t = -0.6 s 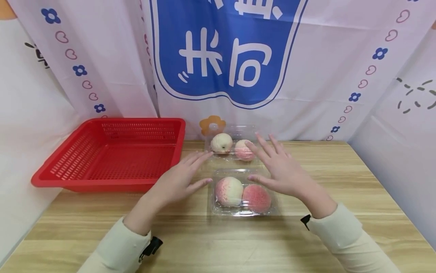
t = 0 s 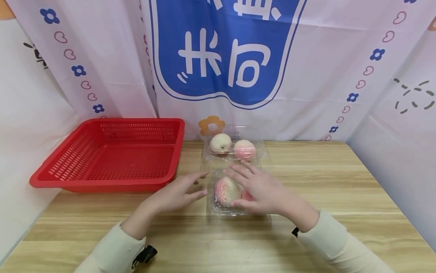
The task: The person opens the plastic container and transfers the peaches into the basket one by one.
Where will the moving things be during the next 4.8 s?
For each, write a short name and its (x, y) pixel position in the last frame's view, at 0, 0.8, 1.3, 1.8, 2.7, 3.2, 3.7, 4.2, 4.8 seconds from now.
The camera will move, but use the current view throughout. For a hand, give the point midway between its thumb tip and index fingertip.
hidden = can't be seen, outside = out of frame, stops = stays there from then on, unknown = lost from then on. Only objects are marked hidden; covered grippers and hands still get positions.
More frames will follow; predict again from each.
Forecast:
left hand: (203, 182) (205, 192) (205, 195) (206, 197) stops
right hand: (222, 186) (215, 198) (216, 199) (215, 197) (216, 197) (216, 197) (220, 196) (249, 189) (248, 195)

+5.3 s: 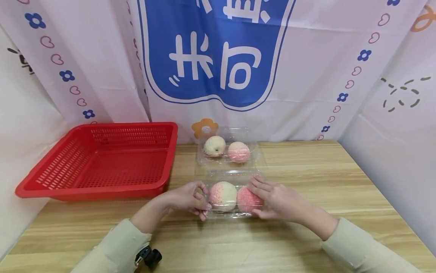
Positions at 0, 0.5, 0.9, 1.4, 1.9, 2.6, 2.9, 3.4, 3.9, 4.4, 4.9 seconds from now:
right hand: (244, 198) (247, 197) (248, 195) (248, 191) (249, 183) (246, 164) (245, 157) (244, 149) (244, 142) (253, 141) (264, 148)

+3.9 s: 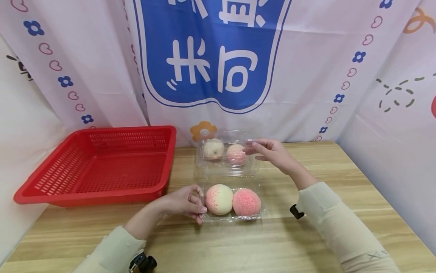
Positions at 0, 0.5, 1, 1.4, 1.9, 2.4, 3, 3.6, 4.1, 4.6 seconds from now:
left hand: (200, 204) (200, 204) (200, 204) (200, 203) (200, 204) (198, 197) (205, 184) (214, 191) (216, 194) (217, 200)
right hand: (243, 144) (251, 143) (263, 150) (256, 167) (249, 177) stops

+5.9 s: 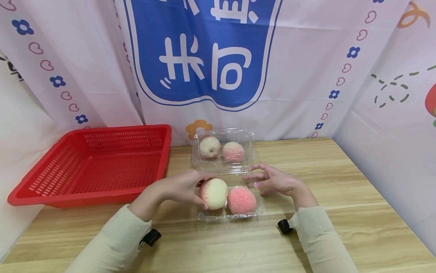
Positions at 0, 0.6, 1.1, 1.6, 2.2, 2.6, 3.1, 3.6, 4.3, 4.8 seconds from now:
cream peach with pink blush: (214, 193) (196, 180) (167, 166) (142, 161) (136, 165) (139, 169) (143, 174) stops
left hand: (209, 194) (191, 182) (162, 167) (137, 162) (131, 165) (135, 169) (137, 173) (140, 173) (140, 171) (138, 170)

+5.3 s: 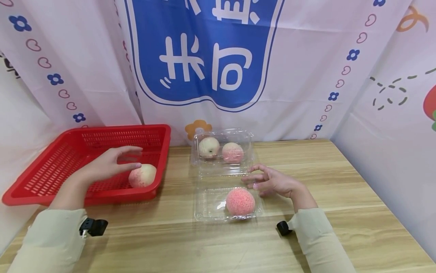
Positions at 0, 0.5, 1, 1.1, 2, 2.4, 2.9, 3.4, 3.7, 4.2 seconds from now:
left hand: (137, 159) (146, 145) (175, 153) (182, 156) (218, 176) (226, 186) (231, 195) (236, 199) stops

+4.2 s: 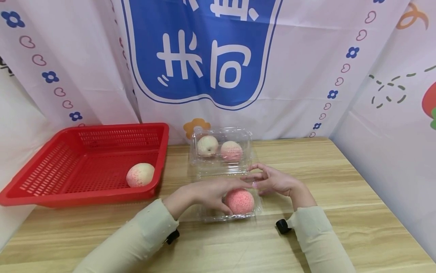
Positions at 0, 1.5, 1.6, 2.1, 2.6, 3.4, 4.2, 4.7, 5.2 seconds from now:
clear plastic clamshell container: (228, 202) (227, 201) (227, 200) (227, 191) (237, 184) (271, 170) (296, 166) (307, 172) (310, 176)
pink peach: (239, 202) (229, 197) (226, 194) (203, 178) (179, 167) (143, 160) (110, 159) (102, 165) (104, 172)
left hand: (236, 200) (225, 197) (223, 194) (198, 179) (175, 169) (140, 161) (108, 159) (101, 164) (102, 170)
right hand: (244, 178) (242, 177) (242, 176) (244, 170) (255, 164) (290, 155) (318, 157) (328, 163) (331, 166)

